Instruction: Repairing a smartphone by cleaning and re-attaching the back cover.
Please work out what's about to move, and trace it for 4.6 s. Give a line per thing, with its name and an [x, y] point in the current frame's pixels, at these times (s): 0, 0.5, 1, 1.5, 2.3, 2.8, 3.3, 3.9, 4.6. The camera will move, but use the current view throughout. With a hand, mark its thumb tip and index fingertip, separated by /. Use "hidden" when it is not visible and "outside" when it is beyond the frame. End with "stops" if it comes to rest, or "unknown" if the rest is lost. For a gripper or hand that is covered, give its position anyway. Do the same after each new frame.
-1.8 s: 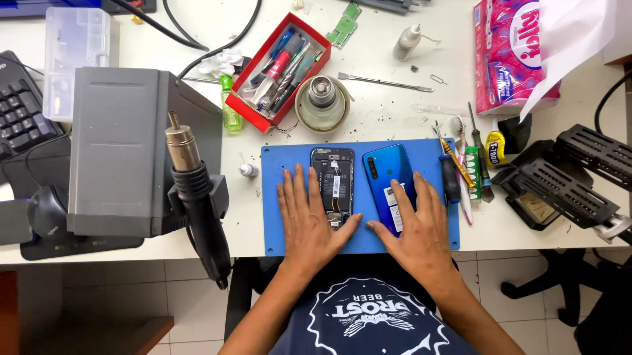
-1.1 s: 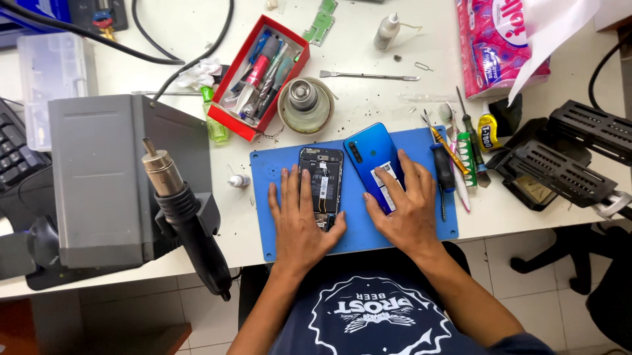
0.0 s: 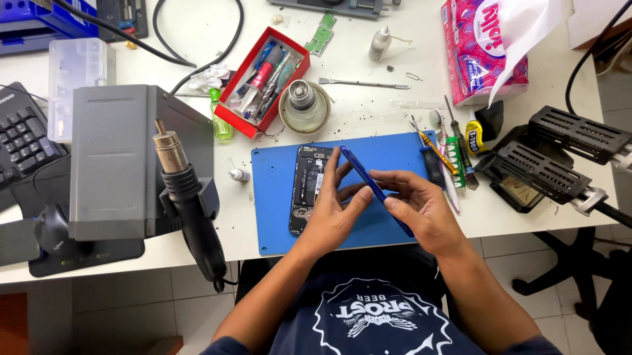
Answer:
blue-purple gradient smartphone: [376, 190] [362, 193] [381, 174] [392, 178] stops
thin black plastic sheet: [491, 119] [491, 119] [491, 119] [491, 119] [491, 119] [491, 119] [496, 114] [451, 179] [383, 198]
black soldering iron stand with tools: [537, 165] [537, 165] [537, 165] [537, 165] [567, 164] [595, 173] [567, 176] stops
left hand: [368, 191]/[336, 148] [364, 205]/[328, 152] [384, 192]/[362, 155] [413, 169]/[418, 144] [499, 186]/[509, 165] [479, 201]/[484, 176] [465, 201]/[469, 176] [430, 193]/[423, 178] [355, 200]/[334, 171]
right hand: [385, 200]/[379, 171] [361, 225]/[365, 179] [374, 201]/[385, 163] [443, 180]/[443, 161] [528, 162]/[555, 148] [523, 148]/[547, 129] [500, 137]/[493, 143] [474, 177]/[476, 168] [391, 185]/[395, 184]

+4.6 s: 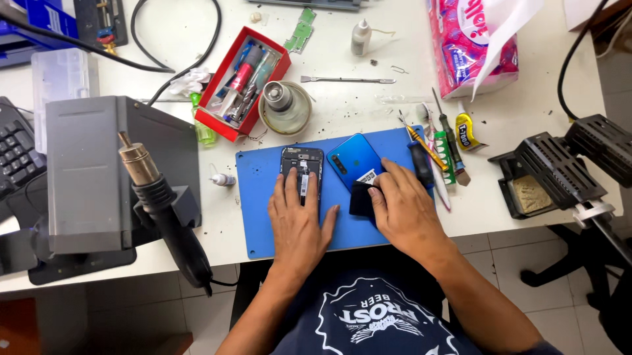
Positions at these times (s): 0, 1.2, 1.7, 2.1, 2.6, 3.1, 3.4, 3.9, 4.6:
blue-purple gradient smartphone: [366, 175] [358, 187] [346, 195] [330, 195] [329, 200] [330, 194] [334, 189] stops
opened black phone with exposed battery: [300, 189] [273, 193] [271, 198] stops
thin black plastic sheet: [364, 199] [351, 199] [357, 185] [377, 171] [374, 162] [392, 160] [388, 147] stops
left hand: [335, 203]/[312, 174] [297, 204]/[276, 172] [334, 207]/[324, 179] [334, 185]/[295, 157] [341, 178]/[319, 152] [353, 179]/[306, 142] [355, 175]/[310, 141] stops
right hand: [370, 187]/[376, 185] [355, 187]/[365, 186] [373, 172]/[379, 178] [396, 162]/[388, 164] [383, 160]/[394, 141] [375, 156]/[371, 147] [373, 144]/[371, 137] [370, 139]/[370, 135] [367, 139]/[369, 140]

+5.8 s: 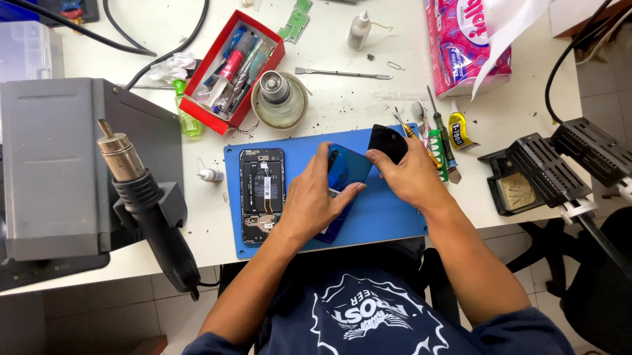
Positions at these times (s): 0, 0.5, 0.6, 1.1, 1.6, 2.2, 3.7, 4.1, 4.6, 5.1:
blue-purple gradient smartphone: [338, 192] [336, 193] [335, 194] [333, 193] [346, 195] [342, 203] [343, 193] [343, 182] [340, 175] [335, 179]
thin black plastic sheet: [388, 144] [381, 145] [381, 145] [374, 143] [390, 145] [389, 148] [385, 135] [364, 106] [349, 101] [344, 105]
white plastic squeeze bottle: [359, 30] [359, 30] [359, 30] [359, 30] [359, 30] [359, 30] [359, 30] [359, 30] [359, 30] [385, 63]
left hand: [362, 184]/[328, 143] [359, 186]/[330, 144] [358, 186]/[330, 144] [359, 187]/[328, 144] [370, 185]/[334, 141] [371, 200]/[342, 148] [376, 185]/[356, 146] [371, 161]/[336, 122] [361, 148]/[325, 116] [354, 153]/[317, 122]
right hand: [376, 154]/[386, 176] [365, 152]/[367, 159] [363, 151]/[365, 157] [358, 151]/[359, 153] [375, 151]/[377, 154] [384, 169]/[380, 156] [380, 167]/[377, 165] [387, 134]/[378, 132] [357, 50]/[370, 25] [378, 69]/[388, 59]

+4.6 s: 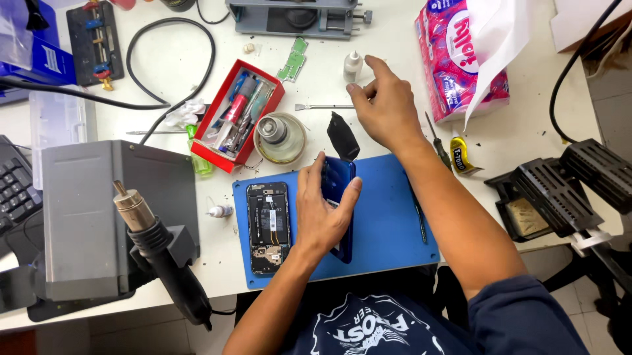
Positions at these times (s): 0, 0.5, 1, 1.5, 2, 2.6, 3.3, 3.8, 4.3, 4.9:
blue-purple gradient smartphone: [339, 207] [333, 211] [353, 207] [350, 214] [347, 215] [339, 221] [330, 220] stops
thin black plastic sheet: [343, 136] [339, 140] [406, 172] [401, 174] [400, 176] [385, 183] [394, 208] [394, 208] [398, 212] [403, 228]
white plastic squeeze bottle: [353, 67] [374, 98] [457, 189] [417, 203] [415, 204] [428, 182] [413, 219] [409, 220] [425, 201] [373, 161]
left hand: [356, 182]/[322, 150] [350, 186]/[315, 156] [390, 210]/[350, 156] [382, 215]/[345, 165] [382, 218]/[347, 169] [371, 221]/[332, 172] [364, 242]/[357, 180] [363, 241]/[358, 181] [365, 243]/[357, 180] [360, 248]/[365, 189]
right hand: [349, 87]/[361, 60] [367, 105]/[377, 94] [444, 208]/[453, 174] [402, 212]/[411, 187] [401, 212]/[407, 189] [430, 190]/[429, 158] [404, 226]/[405, 206] [401, 228]/[402, 208] [413, 217]/[413, 187] [366, 173]/[370, 151]

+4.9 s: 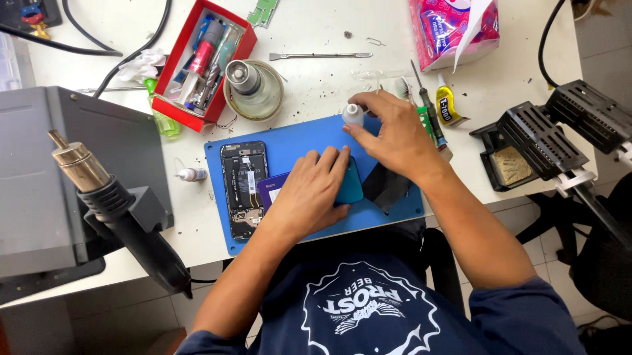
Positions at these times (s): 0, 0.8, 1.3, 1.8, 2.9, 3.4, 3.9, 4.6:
blue-purple gradient smartphone: [311, 187] [314, 179] [315, 187] [301, 193] [311, 204] [324, 202] [341, 161] [301, 158]
thin black plastic sheet: [386, 187] [387, 187] [394, 185] [376, 180] [373, 164] [401, 174] [436, 183] [370, 204]
white plastic squeeze bottle: [354, 116] [363, 134] stops
left hand: [343, 210]/[346, 148] [341, 203]/[354, 148] [347, 209]/[353, 147] [337, 210]/[327, 149] [349, 220]/[340, 161] [355, 225]/[366, 165] [322, 216]/[270, 186] [328, 148]/[265, 135]
right hand: [347, 129]/[350, 105] [392, 167]/[424, 128] [386, 188]/[397, 153] [352, 183]/[364, 210] [354, 163]/[363, 192] [368, 177]/[370, 164] [404, 180]/[405, 162] [347, 192]/[349, 198]

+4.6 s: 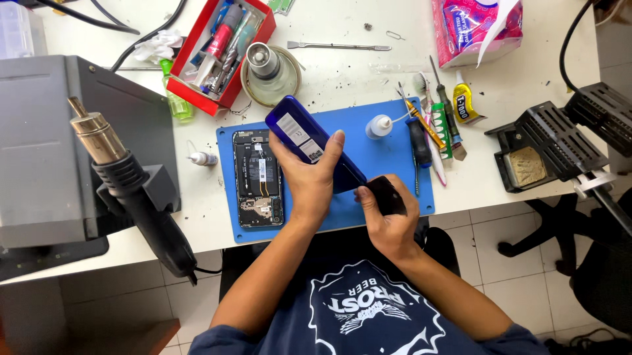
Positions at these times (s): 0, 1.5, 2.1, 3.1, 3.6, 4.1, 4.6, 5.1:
blue-purple gradient smartphone: [316, 146] [329, 153] [336, 166] [340, 171] [353, 169] [351, 166] [350, 168] [352, 172]
thin black plastic sheet: [384, 196] [378, 166] [384, 148] [393, 147] [411, 172] [409, 166] [410, 162] [410, 158]
left hand: [345, 137]/[280, 121] [350, 145]/[295, 120] [353, 165]/[299, 128] [365, 186]/[307, 127] [367, 190]/[346, 121] [378, 181]/[343, 117] [371, 182]/[341, 120] [372, 185]/[348, 120]
right hand: [361, 182]/[363, 189] [367, 159]/[363, 173] [369, 142]/[364, 147] [376, 139]/[371, 147] [381, 165]/[387, 185] [392, 148]/[386, 173] [395, 149]/[387, 155] [393, 147]/[399, 173]

